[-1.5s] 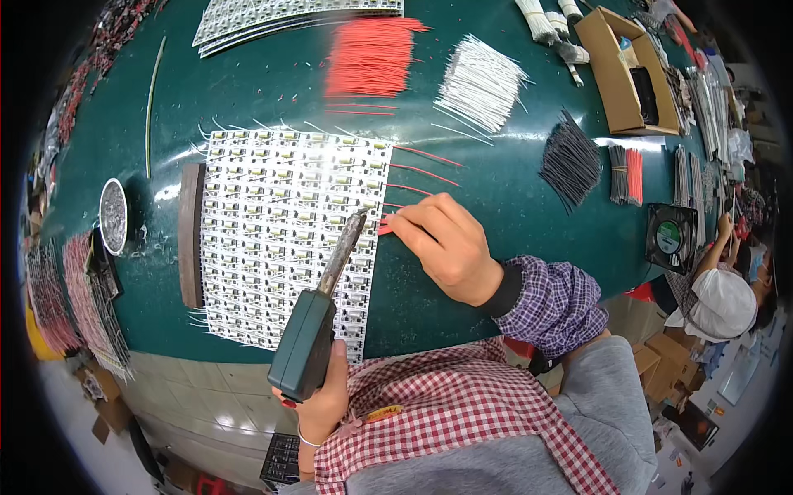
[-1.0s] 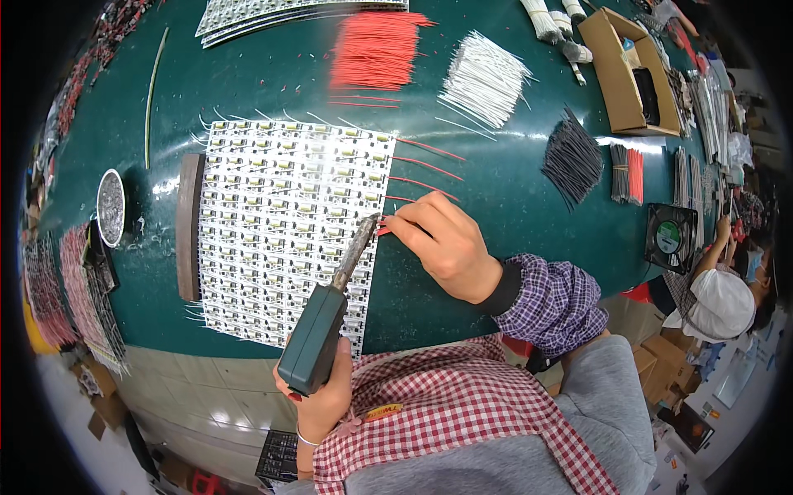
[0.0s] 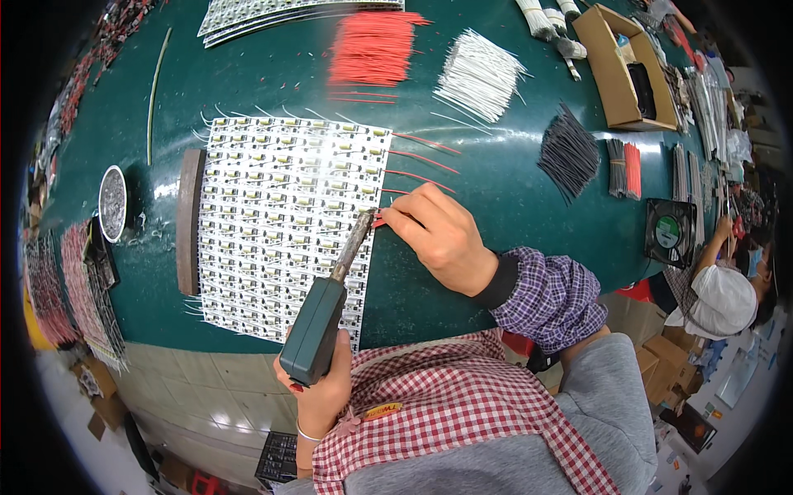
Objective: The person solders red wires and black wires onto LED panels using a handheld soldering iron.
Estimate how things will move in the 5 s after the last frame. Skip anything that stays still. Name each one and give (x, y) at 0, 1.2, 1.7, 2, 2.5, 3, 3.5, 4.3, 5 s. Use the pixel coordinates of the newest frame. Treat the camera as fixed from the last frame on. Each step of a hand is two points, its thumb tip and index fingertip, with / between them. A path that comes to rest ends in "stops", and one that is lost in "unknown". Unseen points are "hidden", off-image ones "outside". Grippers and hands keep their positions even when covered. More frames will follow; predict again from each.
green soldering gun: (323, 302) (316, 319) (324, 318) (313, 328) (313, 333) (324, 334) (325, 333) (324, 329) (284, 343)
small bunch of red wires: (382, 223) (382, 239) (382, 240) (382, 240) (382, 252) (378, 257) (377, 257) hidden (375, 258)
left hand: (342, 331)/(332, 329) (337, 355)/(313, 333) (342, 349)/(332, 343) (336, 358)/(316, 339) (338, 363)/(317, 344) (345, 363)/(325, 347) (342, 362)/(331, 355) (346, 362)/(339, 358) (323, 377)/(293, 343)
right hand: (404, 230)/(394, 212) (408, 244)/(391, 229) (405, 247)/(396, 231) (404, 246)/(396, 231) (407, 256)/(391, 241) (401, 259)/(384, 246) (400, 261)/(384, 247) unknown

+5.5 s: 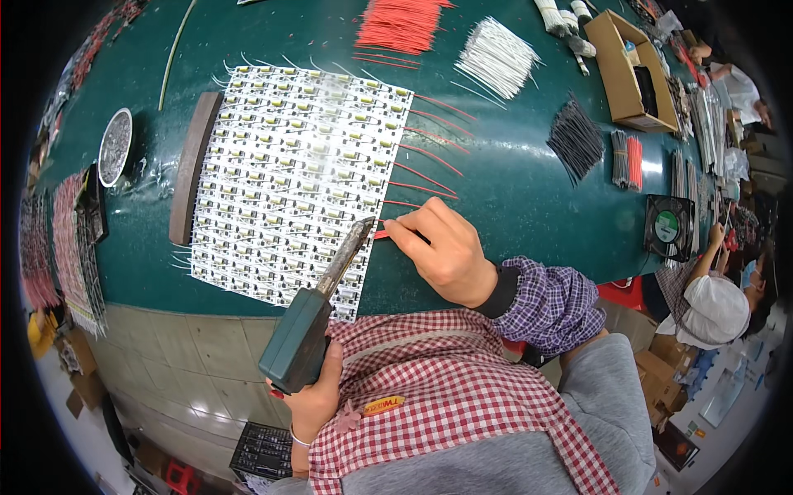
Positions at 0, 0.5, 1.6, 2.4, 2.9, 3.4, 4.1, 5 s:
green soldering gun: (306, 312) (310, 314) (311, 327) (305, 333) (300, 335) (304, 339) (319, 338) (318, 338)
small bunch of red wires: (383, 234) (383, 234) (377, 253) (375, 254) (380, 265) stops
left hand: (330, 347)/(313, 328) (335, 347)/(318, 336) (335, 355)/(318, 345) (331, 365)/(310, 348) (326, 365)/(304, 344) (330, 370)/(307, 348) (335, 368)/(323, 359) (335, 366)/(322, 359)
right hand: (405, 240)/(397, 225) (406, 241)/(398, 225) (398, 255)/(391, 242) (400, 259)/(385, 241) (407, 269)/(388, 248) (403, 271)/(383, 253) (403, 269)/(386, 259) unknown

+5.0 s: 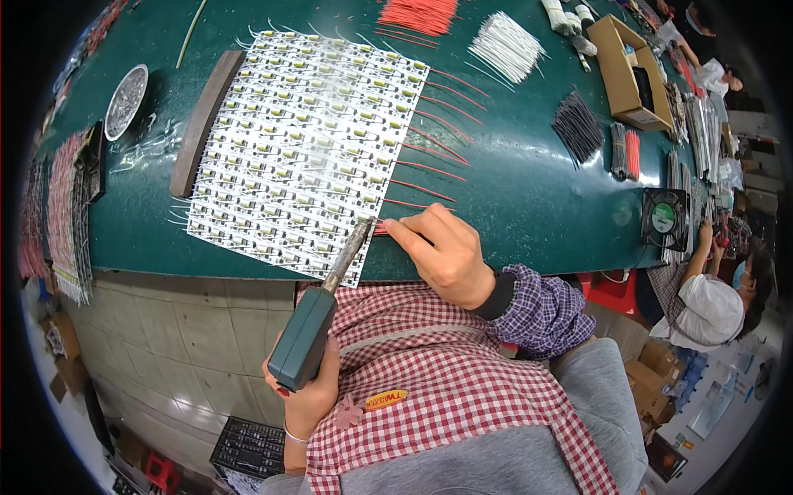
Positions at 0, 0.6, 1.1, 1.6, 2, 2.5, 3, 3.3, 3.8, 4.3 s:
green soldering gun: (315, 308) (262, 308) (268, 316) (302, 326) (310, 323) (299, 333) (302, 338) (308, 340) (294, 349) (333, 325)
small bunch of red wires: (384, 229) (384, 229) (386, 238) (377, 248) (376, 248) (375, 248) (374, 260) (374, 264) (359, 266) (384, 252)
left hand: (331, 340)/(318, 331) (299, 356)/(281, 318) (297, 365)/(278, 322) (330, 364)/(308, 340) (335, 361)/(322, 348) (327, 367)/(309, 345) (327, 369)/(321, 361) (330, 373)/(320, 364) (328, 377)/(318, 369) (351, 363)/(337, 350)

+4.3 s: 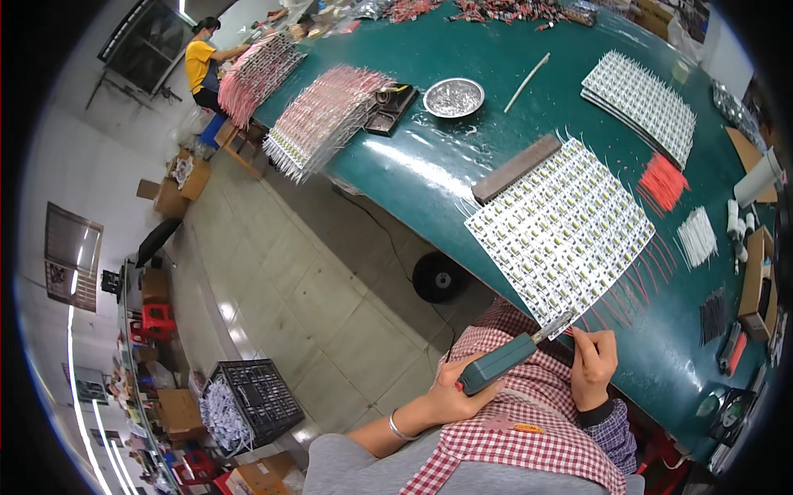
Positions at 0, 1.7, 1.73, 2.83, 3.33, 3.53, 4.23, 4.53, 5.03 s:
green soldering gun: (513, 354) (470, 359) (470, 359) (461, 326) (457, 290) (451, 283) (470, 247) (477, 229) (450, 244)
small bunch of red wires: (571, 332) (550, 341) (550, 341) (577, 362) (646, 194) (636, 187) hidden hidden hidden
left hand: (502, 388)/(501, 372) (461, 396)/(460, 374) (460, 396)/(459, 374) (466, 360)/(462, 333) (473, 331)/(463, 302) (469, 319)/(460, 295) (492, 274)/(481, 251) (500, 260)/(492, 241) (481, 278)/(474, 261)
right hand: (579, 339)/(578, 330) (560, 349)/(560, 340) (559, 348)/(560, 339) (586, 368)/(588, 357) (651, 199)/(649, 194) (643, 194)/(643, 184) (595, 259)/(607, 215) (590, 254)/(602, 210) (642, 253)/(655, 219)

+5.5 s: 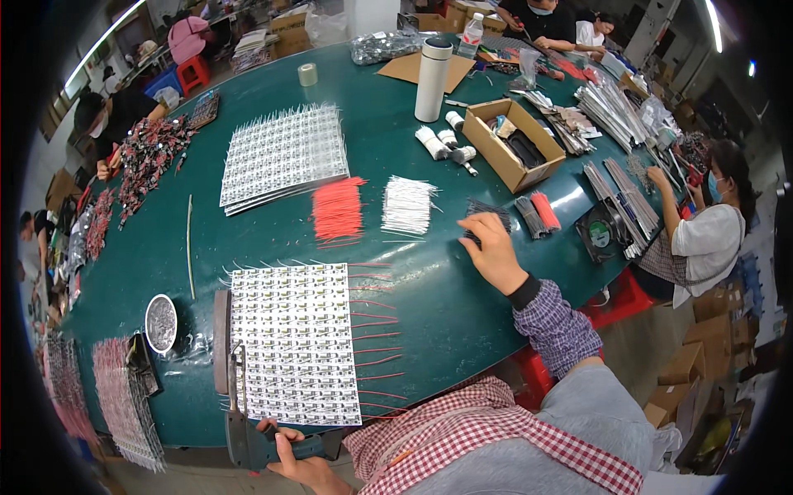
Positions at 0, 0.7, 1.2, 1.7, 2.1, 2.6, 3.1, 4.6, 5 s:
green soldering gun: (242, 427) (254, 428) (268, 416) (268, 413) stops
small bunch of white wires: hidden hidden hidden hidden hidden (417, 179) (411, 227) (403, 244) (403, 246)
left hand: (276, 432)/(260, 421) (293, 436)/(268, 427) (303, 425)/(277, 414) (302, 423)/(282, 412) (305, 421)/(280, 409) stops
right hand: (464, 239)/(463, 222) (417, 194)/(420, 185) (422, 185)/(420, 176) (424, 185)/(425, 178) (424, 182)/(422, 177) (425, 172)/(418, 168) (423, 230)/(421, 233) (419, 244)/(420, 242) (419, 247)/(422, 244)

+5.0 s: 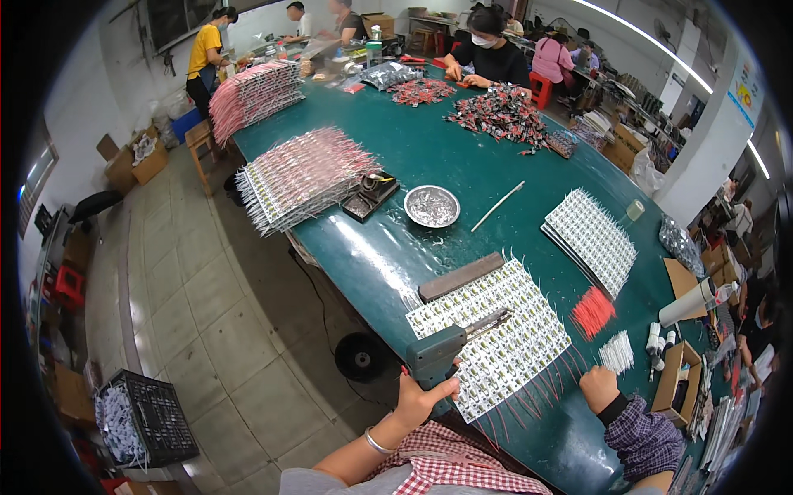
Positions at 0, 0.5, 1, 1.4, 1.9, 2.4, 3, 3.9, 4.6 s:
green soldering gun: (446, 345) (459, 345) (522, 295) (541, 323) (522, 348) (530, 351) (518, 349) (519, 358) (503, 358)
small bunch of white wires: (582, 372) (583, 374) (578, 354) (565, 351) (562, 351) (563, 351) (562, 350) (557, 356) (557, 356)
left hand: (456, 380)/(453, 354) (464, 381)/(460, 353) (525, 355)/(518, 306) (534, 363)/(533, 327) (517, 377)/(506, 358) (524, 375)/(519, 367) (513, 378)/(506, 362) (514, 384)/(507, 374) (492, 384)/(494, 365)
right hand: (589, 383)/(591, 384) (586, 387)/(588, 387) (584, 364)/(583, 358) (567, 364)/(569, 353) (564, 364)/(568, 351) (564, 364)/(569, 350) (564, 363)/(568, 351) (559, 371)/(565, 356) (559, 370)/(564, 357)

